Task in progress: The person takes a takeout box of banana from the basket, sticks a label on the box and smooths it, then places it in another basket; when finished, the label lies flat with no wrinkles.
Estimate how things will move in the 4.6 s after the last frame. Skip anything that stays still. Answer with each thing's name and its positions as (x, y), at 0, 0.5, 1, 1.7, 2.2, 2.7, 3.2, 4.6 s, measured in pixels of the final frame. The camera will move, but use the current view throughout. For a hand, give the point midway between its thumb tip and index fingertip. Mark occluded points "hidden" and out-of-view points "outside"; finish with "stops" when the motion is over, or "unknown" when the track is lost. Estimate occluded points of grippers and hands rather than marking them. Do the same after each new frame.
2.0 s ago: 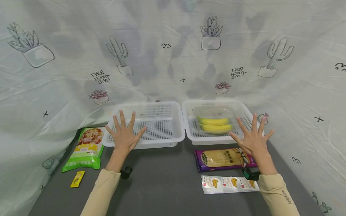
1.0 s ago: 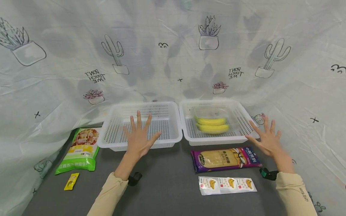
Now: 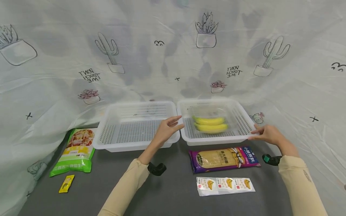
left hand: (181, 121) (186, 115) (191, 112) (197, 115) (199, 117) (200, 119) (206, 119) (208, 123)

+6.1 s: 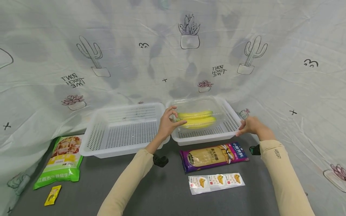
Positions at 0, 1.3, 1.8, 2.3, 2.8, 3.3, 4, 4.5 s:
clear plastic box of bananas: (197, 116) (199, 125) (197, 139) (195, 159) (187, 179) (166, 182) (142, 185) (134, 187)
left hand: (180, 121) (178, 135) (173, 152) (171, 177) (157, 199) (138, 205) (110, 212) (101, 210)

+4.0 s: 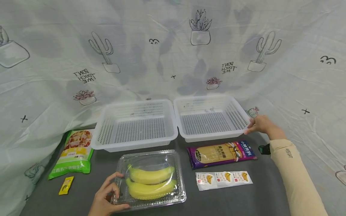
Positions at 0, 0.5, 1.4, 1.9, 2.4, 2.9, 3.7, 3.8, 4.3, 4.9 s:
clear plastic box of bananas: (151, 179) (143, 180) (142, 170) stops
left hand: (120, 203) (112, 201) (113, 189) (113, 190) (115, 188) (111, 180) (135, 181) (145, 180) (191, 184) (199, 179)
right hand: (246, 132) (246, 132) (246, 132) (246, 132) (246, 133) (246, 132) (250, 132) (248, 135) (231, 160) (216, 177)

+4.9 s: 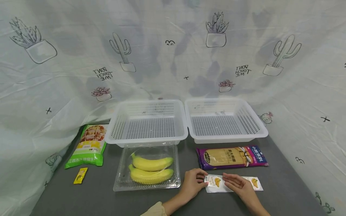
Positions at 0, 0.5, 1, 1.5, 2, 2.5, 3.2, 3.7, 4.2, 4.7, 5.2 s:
banana label sticker: (215, 182) (215, 182) (215, 182) (214, 181) (212, 184) (220, 181) (227, 179) (227, 178) (226, 178) (221, 179) (214, 168)
left hand: (208, 181) (208, 181) (207, 181) (207, 182) (207, 182) (207, 180) (197, 179) (147, 176) (125, 180) stops
right hand: (224, 180) (220, 180) (216, 180) (217, 182) (213, 189) (224, 183) (229, 180) (229, 181) (227, 181) (223, 180) (216, 169)

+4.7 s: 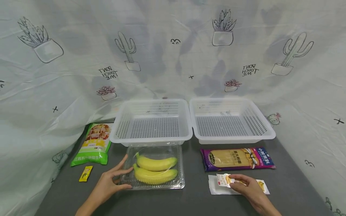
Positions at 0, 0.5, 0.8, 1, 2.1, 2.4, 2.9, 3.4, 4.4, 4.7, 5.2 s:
banana label sticker: (225, 181) (219, 170) (214, 166) (209, 165) (184, 158) (176, 156) (165, 156) (160, 157) (158, 159) (155, 159) (155, 159)
right hand: (228, 182) (221, 171) (217, 167) (212, 166) (186, 160) (179, 158) (168, 157) (163, 157) (157, 156) (154, 156) (153, 158)

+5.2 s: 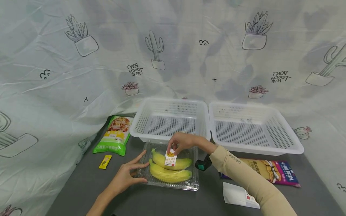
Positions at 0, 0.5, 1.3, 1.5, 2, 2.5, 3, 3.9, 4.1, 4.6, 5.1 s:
right hand: (169, 156) (168, 158) (168, 150) (167, 150) (163, 162) (165, 174) (210, 159) (282, 149) (286, 151) (289, 152) (289, 154)

